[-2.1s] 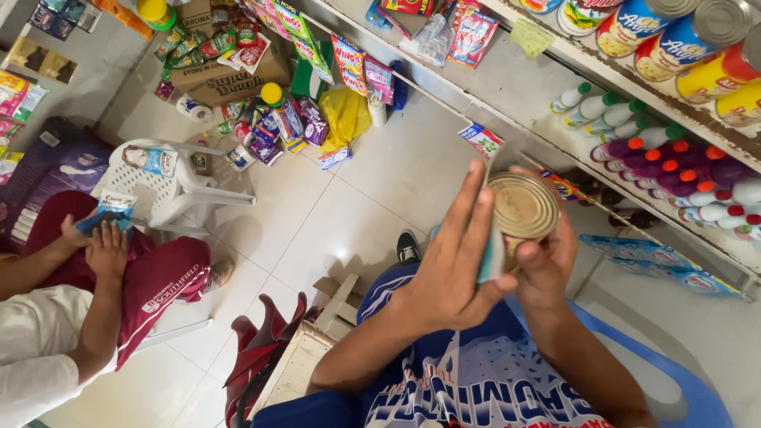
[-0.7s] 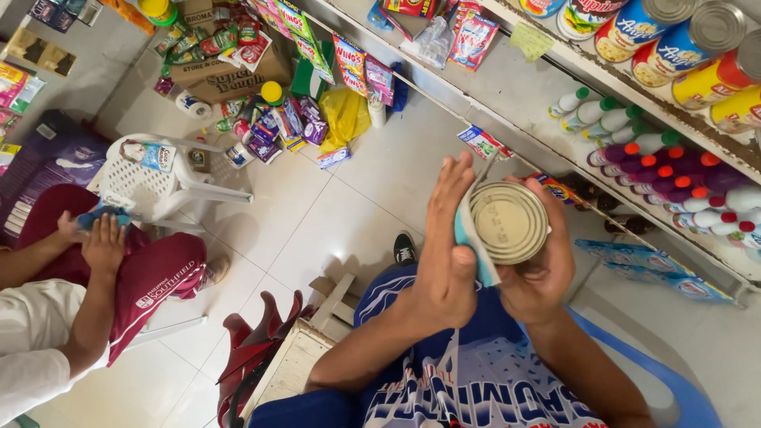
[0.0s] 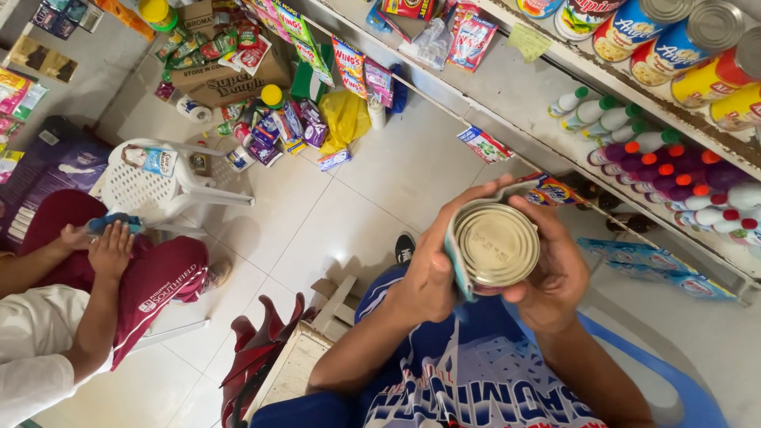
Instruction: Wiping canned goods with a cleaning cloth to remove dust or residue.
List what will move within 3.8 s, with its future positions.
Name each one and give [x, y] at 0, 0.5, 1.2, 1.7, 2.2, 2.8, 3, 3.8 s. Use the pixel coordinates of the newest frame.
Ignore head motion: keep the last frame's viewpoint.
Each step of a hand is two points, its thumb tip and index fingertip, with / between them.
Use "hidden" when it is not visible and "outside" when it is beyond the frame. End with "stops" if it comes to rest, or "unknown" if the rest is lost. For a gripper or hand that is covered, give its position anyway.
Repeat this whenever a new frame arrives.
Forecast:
orange-labelled Holiday tin can: [497, 245] [517, 233] [481, 236] [500, 231] [503, 213] [498, 227] [504, 234] [520, 254]
teal and grey cleaning cloth: [457, 250] [471, 251] [440, 241] [465, 254] [475, 237] [466, 246] [466, 249] [475, 247]
left hand: [434, 261]/[494, 180] [520, 285]/[488, 183] [452, 269]/[459, 174] [482, 276]/[483, 177] [523, 252]/[474, 160] [521, 273]/[491, 177] [521, 294]/[491, 173] [473, 301]/[497, 173]
right hand: [502, 298]/[520, 201] [543, 279]/[551, 194] [453, 290]/[500, 203] [512, 276]/[523, 198] [535, 240]/[519, 191] [543, 242]/[509, 202] [558, 250]/[516, 196] [571, 280]/[526, 212]

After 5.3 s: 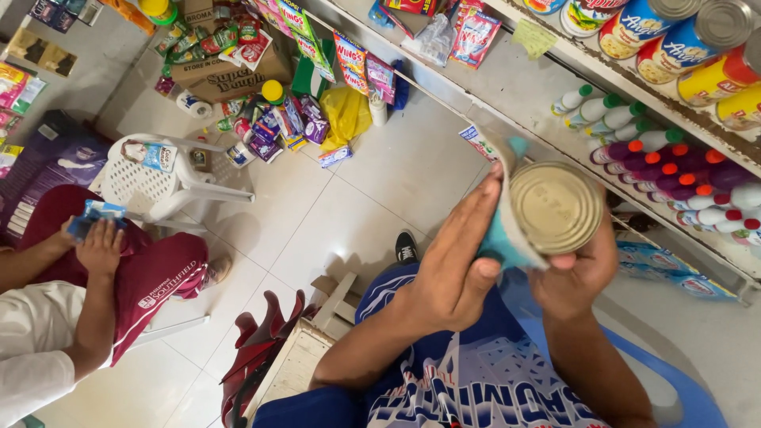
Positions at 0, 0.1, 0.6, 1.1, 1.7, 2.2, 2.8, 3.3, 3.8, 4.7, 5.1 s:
orange-labelled Holiday tin can: [553, 209] [556, 210] [555, 230] [515, 255] [506, 255] [507, 242] [505, 244] [530, 222] [533, 215] [513, 218] [513, 230]
teal and grey cleaning cloth: [504, 226] [505, 222] [499, 236] [467, 268] [460, 272] [466, 265] [465, 265] [475, 233] [483, 229] [467, 230] [468, 236]
left hand: [497, 263]/[498, 183] [502, 262]/[500, 181] [531, 286]/[509, 191] [525, 325]/[511, 190] [522, 325]/[497, 176] [523, 317]/[492, 163] [520, 312]/[498, 176] [534, 283]/[467, 189] [506, 261]/[481, 208] [491, 263]/[474, 171] [515, 287]/[494, 173]
right hand: [564, 263]/[567, 187] [564, 264]/[570, 181] [561, 288]/[562, 195] [540, 309]/[516, 222] [539, 301]/[508, 222] [538, 286]/[512, 211] [528, 287]/[508, 206] [555, 275]/[535, 198] [548, 264]/[543, 189] [521, 268]/[526, 187] [535, 271]/[541, 193]

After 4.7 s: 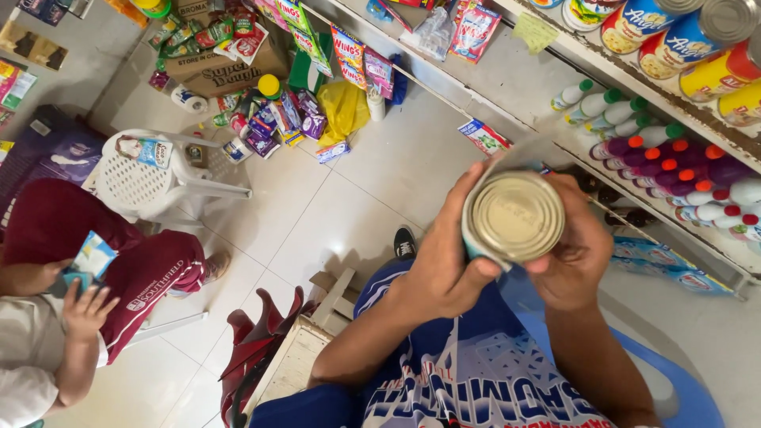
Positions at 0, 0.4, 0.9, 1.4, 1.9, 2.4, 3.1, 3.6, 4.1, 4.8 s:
orange-labelled Holiday tin can: [517, 216] [516, 228] [500, 234] [496, 213] [495, 223] [499, 235] [475, 257] [484, 258] [510, 265] [563, 284]
teal and grey cleaning cloth: [471, 228] [471, 235] [458, 243] [459, 228] [455, 237] [460, 246] [437, 268] [447, 269] [481, 287] [536, 306]
left hand: [495, 262]/[478, 168] [519, 286]/[498, 170] [515, 307]/[497, 170] [527, 262]/[481, 163] [531, 263]/[485, 173] [532, 276]/[495, 186] [507, 307]/[483, 213] [516, 303]/[495, 212] [547, 316]/[525, 225] [596, 351]/[583, 246]
right hand: [525, 266]/[529, 185] [538, 269]/[544, 190] [521, 268]/[512, 191] [519, 226]/[502, 190] [521, 236]/[504, 189] [515, 241]/[501, 196] [479, 263]/[464, 230] [495, 258]/[481, 213] [529, 256]/[505, 215] [591, 257]/[537, 238]

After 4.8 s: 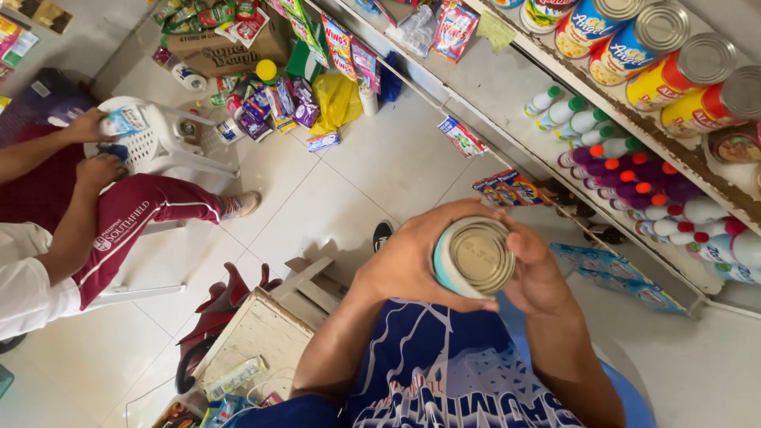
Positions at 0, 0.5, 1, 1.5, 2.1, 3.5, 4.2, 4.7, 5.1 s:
orange-labelled Holiday tin can: [480, 253] [496, 253] [486, 230] [579, 224] [545, 227] [559, 226] [531, 250] [543, 246] [570, 218]
teal and grey cleaning cloth: [445, 264] [460, 264] [448, 222] [483, 213] [467, 226] [483, 218] [554, 200] [484, 233] [484, 227]
left hand: [491, 308]/[490, 212] [512, 309]/[508, 216] [452, 210]/[500, 181] [469, 181]/[477, 199] [453, 188]/[493, 205] [468, 199]/[484, 219] [479, 191]/[510, 225] [476, 202]/[501, 223] [458, 200]/[481, 220]
right hand: [513, 235]/[472, 217] [548, 224]/[482, 219] [453, 279]/[481, 210] [536, 250]/[588, 185] [489, 238]/[583, 194] [508, 238]/[605, 200] [486, 264]/[552, 219] [498, 256]/[578, 211] [514, 221]/[607, 189]

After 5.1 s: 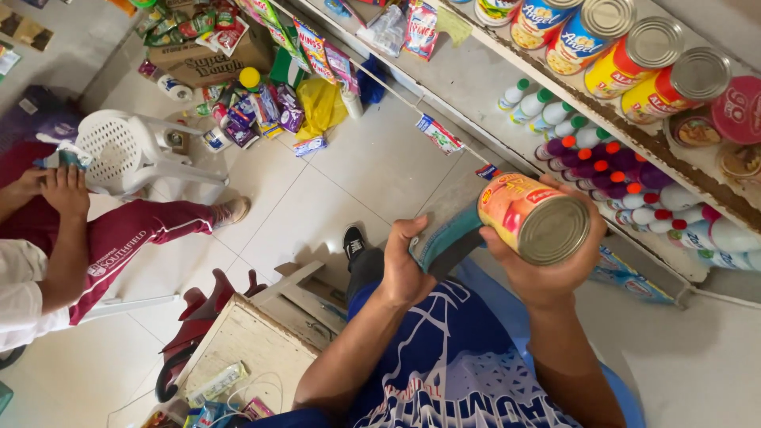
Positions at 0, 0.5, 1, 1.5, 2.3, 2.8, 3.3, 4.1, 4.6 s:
orange-labelled Holiday tin can: [531, 219] [512, 220] [499, 211] [491, 210] [508, 211] [489, 207] [463, 197] [448, 200] [539, 168]
teal and grey cleaning cloth: [449, 232] [433, 233] [445, 225] [456, 202] [478, 210] [460, 210] [439, 197] [424, 178] [489, 225]
left hand: [423, 206]/[446, 224] [401, 203]/[435, 213] [438, 235]/[440, 223] [443, 226]/[466, 161] [468, 204]/[479, 157] [445, 183]/[466, 140] [425, 181]/[437, 133] [411, 168]/[438, 136] [453, 172]/[477, 199]
right hand: [479, 225]/[565, 189] [457, 235]/[543, 191] [465, 233]/[521, 183] [453, 242]/[504, 165] [512, 227]/[543, 166] [504, 224]/[521, 170] [473, 212]/[489, 160] [443, 230]/[462, 166] [550, 209]/[576, 124]

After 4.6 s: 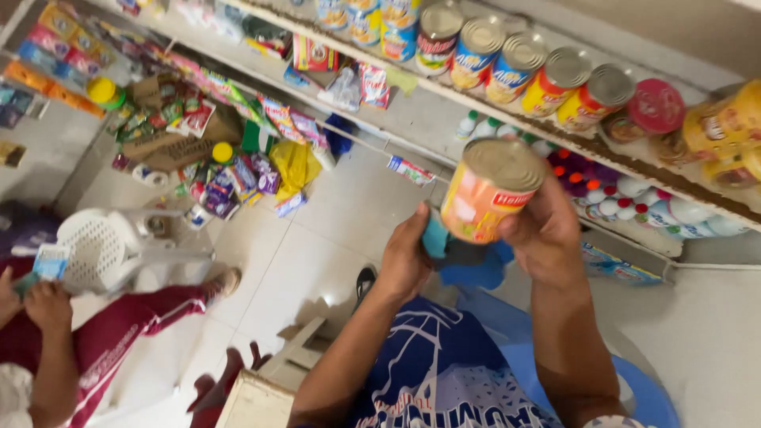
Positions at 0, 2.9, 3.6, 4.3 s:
orange-labelled Holiday tin can: [491, 190] [665, 152] hidden hidden
teal and grey cleaning cloth: [461, 247] [417, 261] outside outside
left hand: [419, 206]/[446, 225] [418, 230]/[427, 239] outside outside
right hand: [507, 226]/[514, 147] [561, 280]/[667, 294] outside outside

